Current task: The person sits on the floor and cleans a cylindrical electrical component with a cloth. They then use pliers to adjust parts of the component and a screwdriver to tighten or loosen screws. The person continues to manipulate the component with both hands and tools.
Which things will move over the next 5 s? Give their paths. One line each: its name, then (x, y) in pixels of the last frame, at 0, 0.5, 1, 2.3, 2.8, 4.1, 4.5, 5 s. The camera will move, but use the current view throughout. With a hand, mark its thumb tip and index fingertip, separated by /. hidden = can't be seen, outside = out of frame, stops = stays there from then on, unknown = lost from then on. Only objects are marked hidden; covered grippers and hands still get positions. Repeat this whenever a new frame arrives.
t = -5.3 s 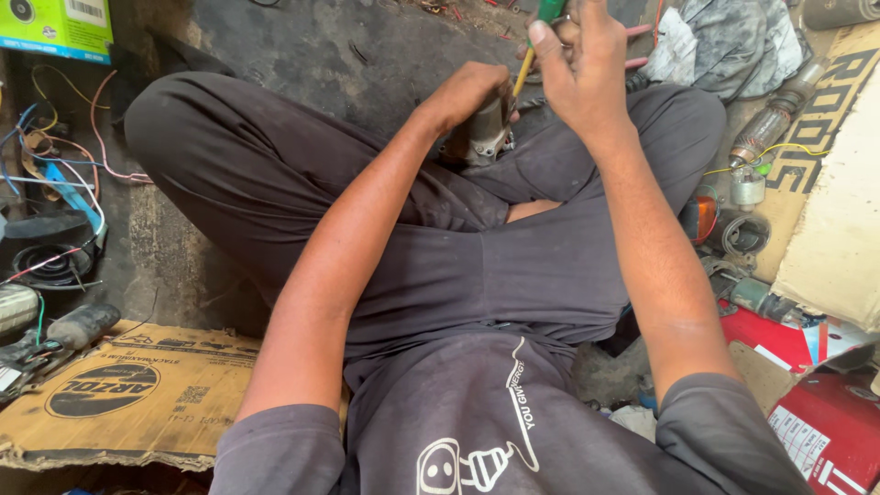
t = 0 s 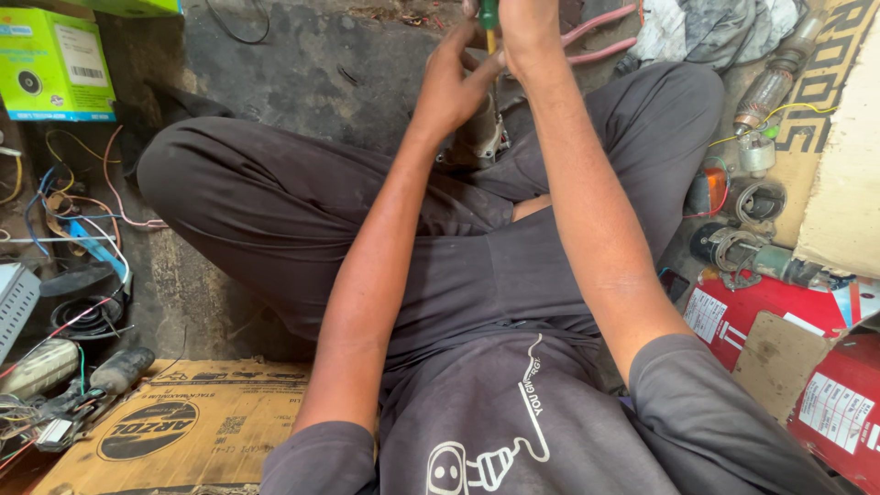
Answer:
cylindrical metal motor with wire connector: (478, 127) (486, 134) (477, 137) (462, 134) (452, 134) (456, 131) (466, 129) (494, 119)
green-handled screwdriver with yellow shaft: hidden hidden hidden (514, 141) (515, 141) (516, 139) (530, 130) (572, 73)
left hand: (504, 55)/(491, 38) (507, 117)/(498, 88) (481, 118)/(483, 107) (470, 117)/(459, 101) (468, 104)/(457, 91) (460, 88)/(446, 73) (463, 133)/(458, 83) (507, 46)/(528, 81)

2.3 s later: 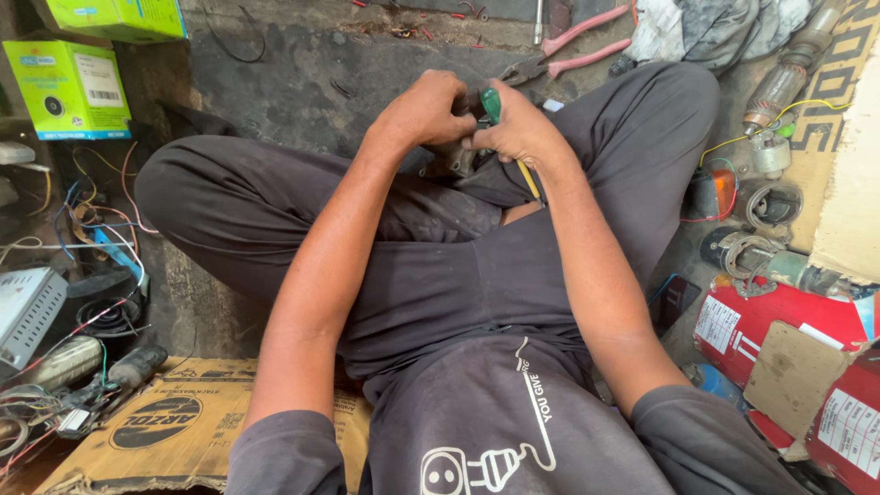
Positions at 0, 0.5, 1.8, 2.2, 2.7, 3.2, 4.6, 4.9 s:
cylindrical metal motor with wire connector: (461, 140) (452, 141) (455, 138) (463, 135) (490, 125) (503, 131) (500, 159) (495, 159)
green-handled screwdriver with yellow shaft: (513, 146) (514, 146) (516, 144) (526, 135) (559, 77) (550, 74) (539, 97) (519, 100)
left hand: (468, 123)/(458, 107) (466, 110)/(456, 98) (455, 96)/(442, 82) (460, 140)/(454, 90) (500, 53)/(524, 86) (512, 68)/(527, 93) (516, 95)/(522, 113) (510, 95)/(523, 117)
right hand: (469, 145)/(475, 91) (469, 143)/(477, 89) (472, 142)/(485, 83) (502, 86)/(512, 73) outside outside (607, 10)/(583, 24) (563, 9)/(545, 62)

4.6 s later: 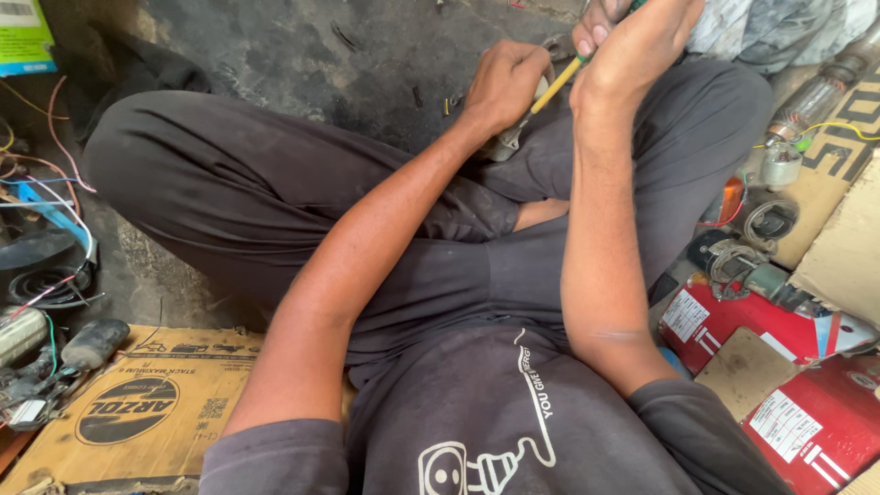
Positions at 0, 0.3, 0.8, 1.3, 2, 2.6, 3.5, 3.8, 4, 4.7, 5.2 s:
cylindrical metal motor with wire connector: (512, 127) (508, 127) (502, 112) (496, 104) (498, 103) (497, 100) (500, 98) (500, 98) (498, 100) (508, 77) (492, 88)
green-handled screwdriver with yellow shaft: (575, 66) (565, 76) (570, 54) (555, 45) (547, 30) (542, 36) (543, 34) (546, 36) (550, 38) (669, 61) (572, 93)
left hand: (543, 55)/(544, 75) (539, 55)/(545, 82) (540, 30)/(536, 29) (543, 64)/(526, 52) (548, 54)/(534, 19) (541, 49)/(529, 26) (546, 52)/(529, 23) (546, 54)/(523, 23) (544, 69)/(533, 29) (510, 112)/(493, 102) outside
right hand: outside outside/(603, 35) outside outside outside outside outside outside outside outside (502, 54)/(514, 21)

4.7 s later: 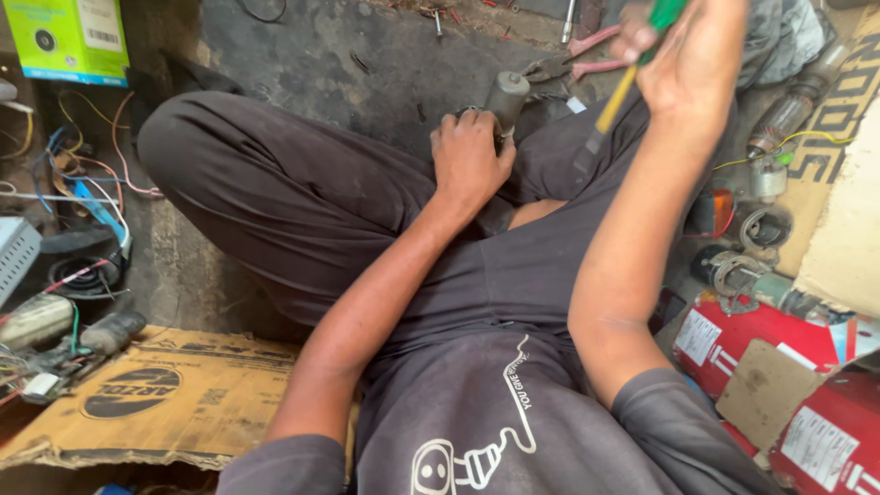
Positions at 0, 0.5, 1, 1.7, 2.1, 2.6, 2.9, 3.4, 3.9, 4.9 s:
cylindrical metal motor with wire connector: (503, 110) (490, 121) (505, 115) (407, 70) (425, 88) (456, 50) (437, 51) (465, 68) (474, 80) (473, 88)
green-handled screwdriver with yellow shaft: (631, 74) (554, 109) (541, 113) outside stops
pink-handled pliers: (577, 58) (577, 58) (577, 58) (576, 56) (565, 47) (532, 69) (518, 75) (576, 108) (606, 161) (576, 164)
left hand: (507, 140)/(492, 131) (457, 43)/(433, 28) (526, 117)/(505, 78) (422, 37)/(405, 26) (456, 77)/(441, 55) (486, 33)/(470, 10) (440, 28)/(457, 14) (464, 47)/(476, 43) (488, 68)/(486, 58) (478, 74)/(479, 65)
right hand: outside (497, 91)/(508, 66) (499, 67)/(510, 32) (592, 70)/(602, 14) (580, 63)/(603, 27) (489, 91)/(507, 86) (485, 97)/(497, 103) (533, 206)/(558, 158) (521, 207)/(552, 156) (500, 217)/(535, 147)

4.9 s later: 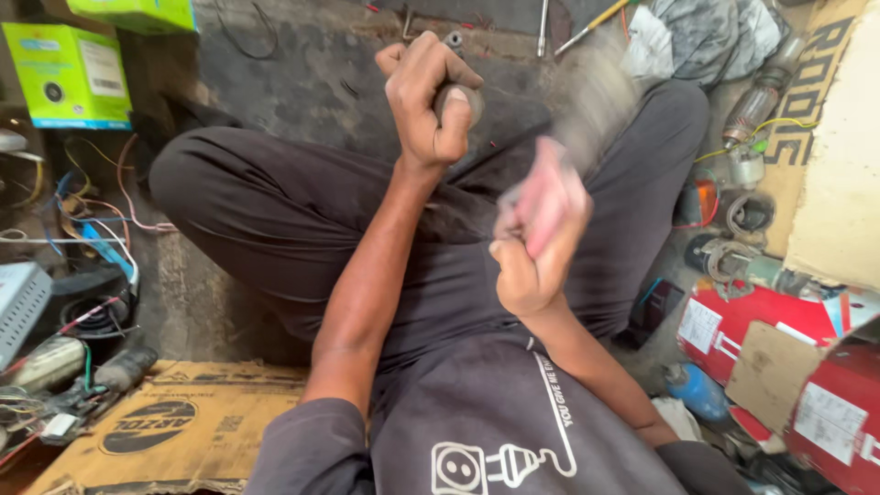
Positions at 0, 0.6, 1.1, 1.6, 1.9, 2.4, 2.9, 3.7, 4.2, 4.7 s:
cylindrical metal motor with wire connector: (461, 106) (457, 95) (466, 115) (478, 131) (484, 135) stops
green-handled screwdriver with yellow shaft: (608, 14) (608, 14) (608, 14) (625, 8) (593, 59) (552, 81) (536, 72) (522, 80) (528, 66) (527, 70)
pink-handled pliers: (564, 168) (536, 118) (515, 77) stops
left hand: (464, 94)/(464, 85) (440, 64)/(458, 71) (467, 48)/(479, 89) (498, 71)/(488, 95) (494, 81)/(492, 101) (495, 74)/(493, 102) (488, 81)/(488, 104) (482, 97)/(489, 114) (482, 94)/(489, 109) (477, 97)/(484, 109)
right hand: (496, 225)/(524, 157) (522, 188)/(530, 156) (556, 75)/(556, 46) outside (633, 15)/outside (641, 27)/(586, 44) (604, 0)/(587, 12) (577, 15)/(555, 26) outside/(571, 36) (579, 6)/(555, 28)

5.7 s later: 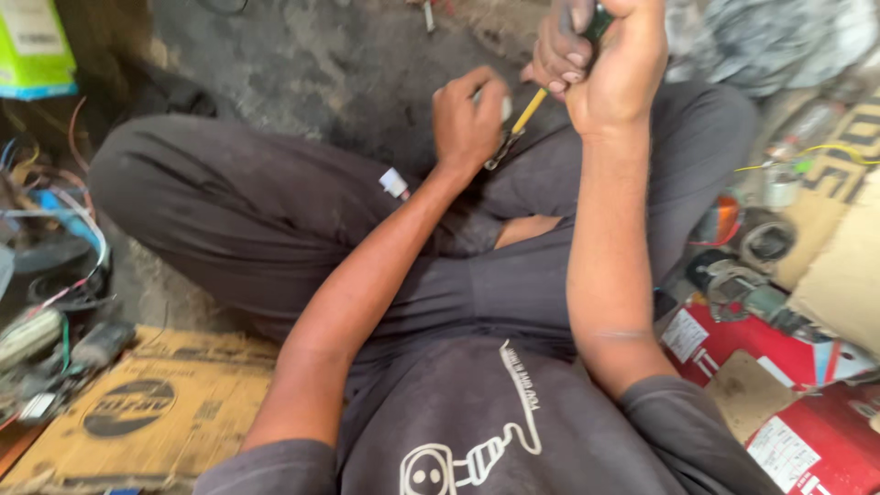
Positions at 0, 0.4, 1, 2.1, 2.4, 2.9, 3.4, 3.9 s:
cylindrical metal motor with wire connector: (499, 121) (488, 88) (410, 51) (468, 41) (484, 52) (481, 62) (480, 57) (477, 84)
green-handled screwdriver with yellow shaft: (547, 87) outside (555, 42) stops
pink-handled pliers: (531, 69) (531, 69) (537, 67) (564, 171) (548, 165) (551, 153) (550, 148) (540, 184)
left hand: (492, 79)/(497, 89) (480, 50)/(492, 61) (392, 30)/(415, 19) (453, 14)/(467, 9) (476, 28)/(484, 25) (480, 39)/(488, 35) (490, 24)/(492, 30) (479, 62)/(492, 59)
right hand: outside/(601, 29) outside (566, 55)/(588, 11) (595, 174)/(589, 122) (578, 176)/(566, 125) (567, 164)/(597, 117) (568, 144)/(586, 103) (533, 193)/(585, 139)

